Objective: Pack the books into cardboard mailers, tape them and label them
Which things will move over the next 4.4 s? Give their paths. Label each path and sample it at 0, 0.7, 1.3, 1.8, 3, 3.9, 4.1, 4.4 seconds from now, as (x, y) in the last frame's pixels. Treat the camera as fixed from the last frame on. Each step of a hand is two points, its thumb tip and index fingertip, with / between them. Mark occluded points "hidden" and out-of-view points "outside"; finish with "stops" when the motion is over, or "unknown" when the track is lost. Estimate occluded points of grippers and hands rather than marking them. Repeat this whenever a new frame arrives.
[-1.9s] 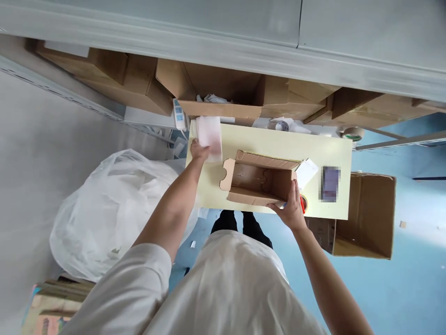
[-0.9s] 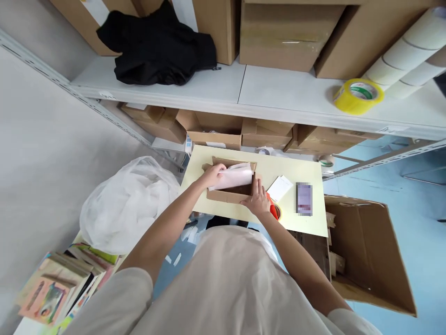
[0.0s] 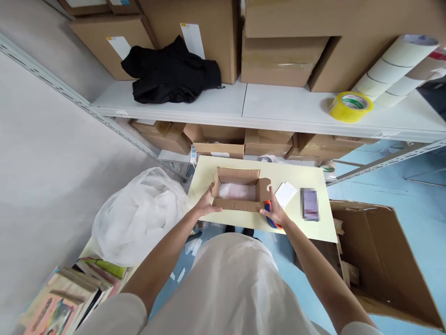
blue and orange tape dispenser: (272, 215) (272, 215) (272, 215) (272, 215) (252, 188) (245, 192) stops
left hand: (222, 210)/(214, 183) (214, 203)/(221, 194) (218, 197)/(214, 185) (221, 196)/(221, 185) (226, 208)/(233, 195) (231, 185)/(234, 188) (234, 187)/(235, 190) (224, 184)/(232, 189)
right hand: (260, 209)/(273, 188) (258, 210)/(254, 197) (255, 188)/(263, 170) (254, 194)/(250, 187) (263, 183)/(271, 194) (250, 187)/(261, 194) stops

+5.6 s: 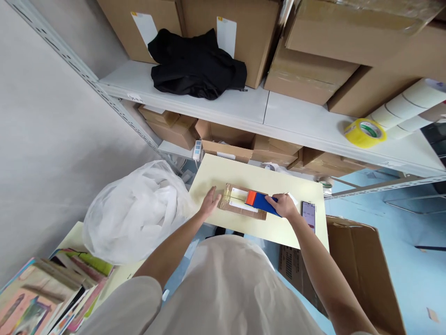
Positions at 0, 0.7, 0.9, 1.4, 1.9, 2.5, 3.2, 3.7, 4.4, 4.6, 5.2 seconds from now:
small cardboard mailer box: (242, 201) (245, 200) (245, 200) (234, 197) (234, 197) (236, 196) (236, 196) (236, 196) (235, 194) stops
blue and orange tape dispenser: (263, 202) (285, 207) (285, 209) (273, 206) (281, 212) (281, 218) (279, 223) (279, 223) (277, 220) (278, 220) (279, 209)
left hand: (226, 197)/(220, 185) (232, 211)/(240, 185) (232, 211)/(240, 184) (259, 221)/(262, 193) (259, 220)/(265, 204) (258, 211)/(259, 192) (220, 191)/(222, 189) (221, 189)/(219, 186) (246, 219)/(257, 191) (244, 215)/(258, 191) (285, 197)/(279, 197)
right hand: (266, 196)/(274, 207) (285, 202)/(291, 210) (288, 204)/(293, 213) (276, 202)/(280, 211) (281, 207)/(288, 214) (281, 225)/(282, 225) (250, 212)/(256, 199) (253, 198)/(252, 197) (270, 229)/(275, 225) (274, 227)/(275, 226) (282, 219)/(281, 219)

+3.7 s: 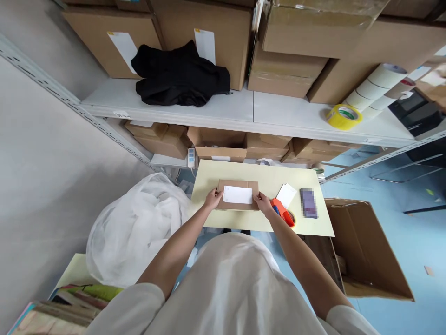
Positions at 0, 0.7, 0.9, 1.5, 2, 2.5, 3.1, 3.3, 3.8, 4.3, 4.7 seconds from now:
small cardboard mailer box: (238, 195) (236, 194) (235, 195) (234, 194) (234, 194) (234, 194) (234, 195) (234, 195) (232, 195) (224, 196) (243, 188)
blue and orange tape dispenser: (282, 212) (280, 212) (282, 211) (281, 200) (284, 200) (281, 202) (266, 227) (263, 227) (259, 226) (255, 225) (264, 191)
left hand: (223, 192)/(220, 190) (252, 216)/(257, 187) (250, 212)/(258, 187) (285, 187)/(279, 189) (280, 179)/(277, 188) (269, 192)/(267, 191) (256, 192)/(258, 190) (254, 193)/(262, 191) (254, 199)/(260, 195) (240, 199)/(243, 197) (253, 184)/(259, 176)
right hand: (255, 195)/(253, 193) (276, 221)/(280, 217) (279, 219)/(280, 218) (286, 208)/(284, 209) (287, 207)/(284, 210) (283, 201)/(276, 209) (264, 224)/(260, 233) (262, 224)/(258, 233) (259, 224)/(253, 231) (255, 221)/(248, 221) (270, 184)/(264, 186)

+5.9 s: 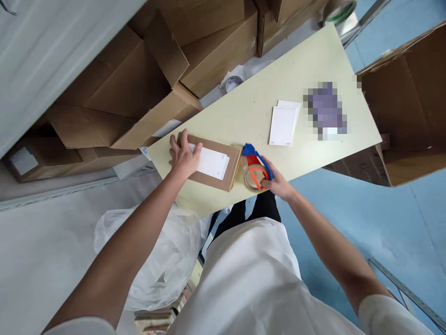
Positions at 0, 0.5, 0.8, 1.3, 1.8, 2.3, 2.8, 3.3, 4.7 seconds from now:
small cardboard mailer box: (208, 162) (202, 158) (202, 161) (202, 154) (200, 155) (204, 151) (193, 147) (195, 151) (218, 172)
blue and orange tape dispenser: (256, 167) (248, 153) (253, 195) (234, 138) (250, 179) (251, 160) (239, 129) (259, 170) hidden
left hand: (200, 147)/(185, 129) (219, 153)/(210, 129) (220, 153)/(210, 128) (211, 150)/(193, 127) (212, 147)/(198, 122) (198, 152)/(172, 135) (213, 144)/(195, 118) (214, 146)/(196, 121) (202, 169)/(182, 166)
right hand: (262, 182)/(261, 156) (257, 166)/(251, 141) (260, 209)/(255, 181) (244, 150)/(235, 127) (257, 190)/(250, 163) (256, 175)/(255, 148) (248, 142)/(238, 120) (269, 175)/(253, 157) unknown

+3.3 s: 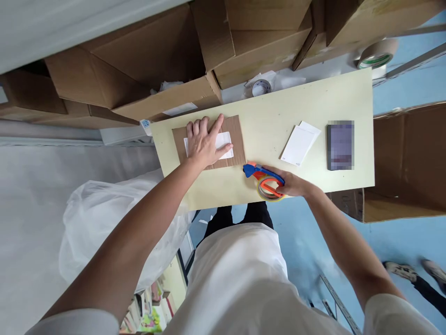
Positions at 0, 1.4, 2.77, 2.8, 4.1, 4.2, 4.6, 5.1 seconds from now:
small cardboard mailer box: (209, 144) (225, 171) (226, 166) stops
white shipping label: (298, 145) (298, 145) (298, 145) (298, 145) (302, 141) (304, 141) (317, 138) (334, 125)
stack of white labels: (304, 140) (304, 140) (304, 140) (304, 140) (292, 149) (293, 150) (298, 152) (299, 151)
left hand: (230, 145)/(220, 114) (211, 165)/(189, 155) (192, 184)/(192, 173) (192, 183)/(191, 172) (295, 153)/(294, 145) (299, 149)/(297, 141) (305, 151)/(306, 137) (324, 140)/(318, 133)

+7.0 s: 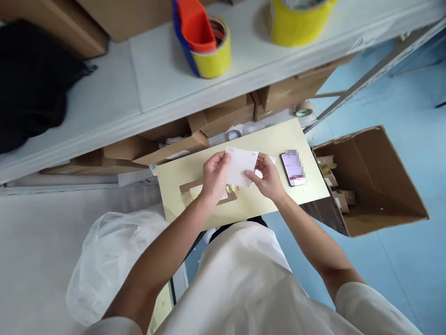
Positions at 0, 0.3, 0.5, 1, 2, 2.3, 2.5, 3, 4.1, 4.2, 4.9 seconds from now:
white shipping label: (240, 167) (201, 198) (175, 213) (159, 242) (156, 239) (158, 235) (168, 217) (212, 194) (179, 208) (175, 214) (206, 223)
white label backing paper: hidden hidden hidden hidden hidden (153, 239) (149, 221) (140, 158) hidden hidden hidden
left hand: (228, 153)/(232, 156) (198, 208)/(197, 203) (175, 234)/(176, 222) (154, 265)/(164, 250) (159, 254)/(165, 254) (148, 243)/(154, 244) (140, 226)/(142, 230) (134, 160)/(135, 162) (167, 225)/(175, 222) (160, 231)/(171, 220) (188, 228)/(191, 226)
right hand: (248, 174)/(251, 153) (211, 196)/(204, 180) (173, 239)/(157, 236) (173, 252)/(150, 257) (160, 256)/(157, 254) (162, 240)/(169, 238) (177, 221)/(183, 223) (222, 206)/(228, 208) (188, 246)/(182, 234) (197, 235)/(193, 216) (222, 217)/(228, 216)

